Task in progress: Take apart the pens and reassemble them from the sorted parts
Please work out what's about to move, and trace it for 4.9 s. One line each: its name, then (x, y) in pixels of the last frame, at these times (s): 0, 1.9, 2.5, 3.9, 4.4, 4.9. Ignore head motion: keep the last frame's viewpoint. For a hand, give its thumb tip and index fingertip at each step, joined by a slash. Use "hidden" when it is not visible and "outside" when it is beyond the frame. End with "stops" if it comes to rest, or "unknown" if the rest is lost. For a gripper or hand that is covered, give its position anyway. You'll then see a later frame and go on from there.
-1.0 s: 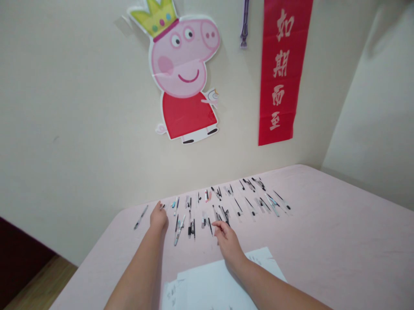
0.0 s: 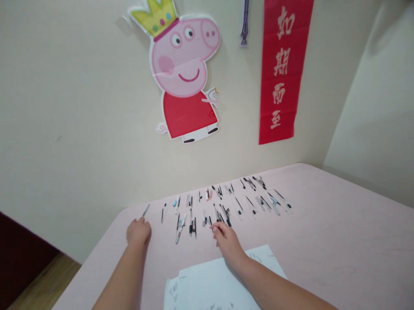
grey translucent pen (barrel): (144, 214) (210, 239) (208, 240) stops
left hand: (145, 221)/(145, 219) (210, 251)/(203, 249) (209, 247)/(205, 255) (209, 249)/(203, 248) (206, 247)/(202, 240) (203, 245)/(203, 247)

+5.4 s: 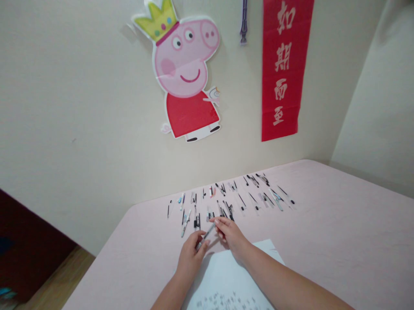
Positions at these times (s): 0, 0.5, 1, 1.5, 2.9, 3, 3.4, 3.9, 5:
grey translucent pen (barrel): (209, 232) (209, 231) (208, 231) (208, 232) (224, 215) (224, 216) (213, 227) (206, 237) (209, 238)
left hand: (207, 240)/(207, 236) (205, 238)/(208, 241) (206, 241)/(205, 239) (205, 240)/(204, 234) (199, 238)/(202, 236) (199, 238)/(201, 235) (196, 235)/(199, 232) (197, 235)/(199, 232) (199, 237)/(201, 234)
right hand: (213, 220)/(209, 221) (212, 220)/(209, 222) (212, 220)/(209, 221) (213, 220)/(209, 222) (226, 212)/(223, 214) (228, 211)/(224, 214) (213, 224)/(213, 229) (212, 237)/(208, 238) (218, 221)/(216, 224)

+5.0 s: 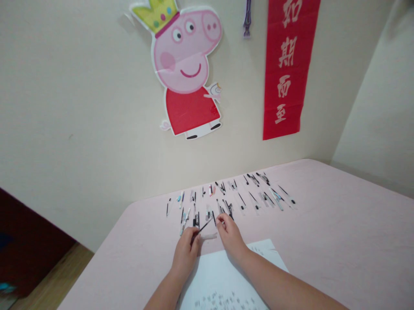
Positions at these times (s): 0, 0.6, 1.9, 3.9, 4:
black ink refill: (205, 226) (207, 227) (201, 222) (214, 221) (213, 222)
left hand: (198, 236)/(200, 232) (199, 237)/(202, 235) (196, 233)/(197, 230) (195, 245)/(200, 247) (196, 245)/(200, 249)
right hand: (217, 220)/(215, 222) (216, 218)/(215, 222) (210, 235)/(201, 232) (218, 224)/(215, 212) (217, 225)/(214, 214)

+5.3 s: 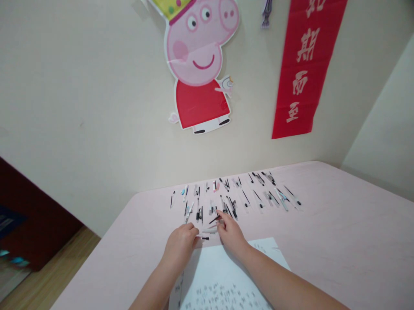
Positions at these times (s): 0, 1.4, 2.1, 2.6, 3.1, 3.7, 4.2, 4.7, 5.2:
black ink refill: (215, 220) (213, 221) (214, 221) (214, 222) (213, 225) (214, 227) (214, 227) (211, 231) (205, 234)
left hand: (195, 238)/(196, 241) (193, 242)/(201, 235) (194, 239)/(201, 240) (195, 239)/(203, 233) (195, 237)/(200, 223) (196, 233)/(199, 230) (193, 233)/(203, 220) (195, 243)/(206, 224) (200, 240)/(202, 228)
right hand: (219, 223)/(215, 211) (219, 224)/(214, 212) (218, 223)/(214, 212) (219, 224)/(214, 212) (218, 224)/(213, 216) (219, 226)/(214, 219) (220, 226)/(214, 219) (219, 229)/(213, 226) (208, 243)/(201, 236)

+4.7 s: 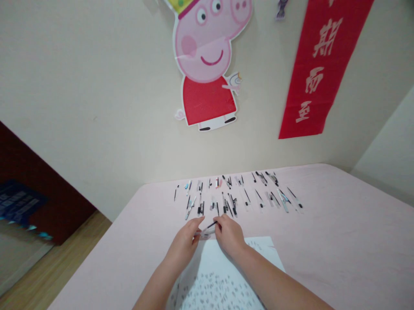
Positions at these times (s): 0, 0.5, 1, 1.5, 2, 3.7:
grey translucent pen (barrel): (208, 232) (205, 229) (203, 226) (203, 226) (204, 227) (193, 230)
black ink refill: (211, 225) (205, 228) (207, 226) (210, 225) (212, 223) (197, 229)
left hand: (195, 235)/(206, 219) (199, 232)/(202, 222) (199, 228)/(202, 225) (199, 228)/(200, 221) (195, 228)/(196, 228) (192, 237)/(198, 235)
right hand: (218, 224)/(213, 221) (207, 236)/(201, 229) (209, 231)/(204, 229) (209, 231)/(204, 229) (217, 215)/(212, 211) unknown

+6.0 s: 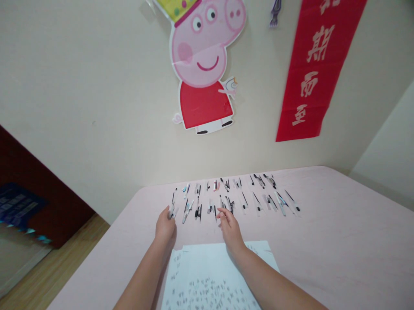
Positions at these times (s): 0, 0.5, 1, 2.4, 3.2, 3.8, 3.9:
clear pen barrel: hidden hidden hidden (296, 209) (256, 208) (229, 229) (227, 229)
left hand: (171, 220)/(172, 207) (204, 236)/(205, 226) (228, 262)/(234, 264) (243, 258)/(247, 246) (235, 234)/(234, 228) (229, 228)/(231, 229) (228, 228)/(231, 229)

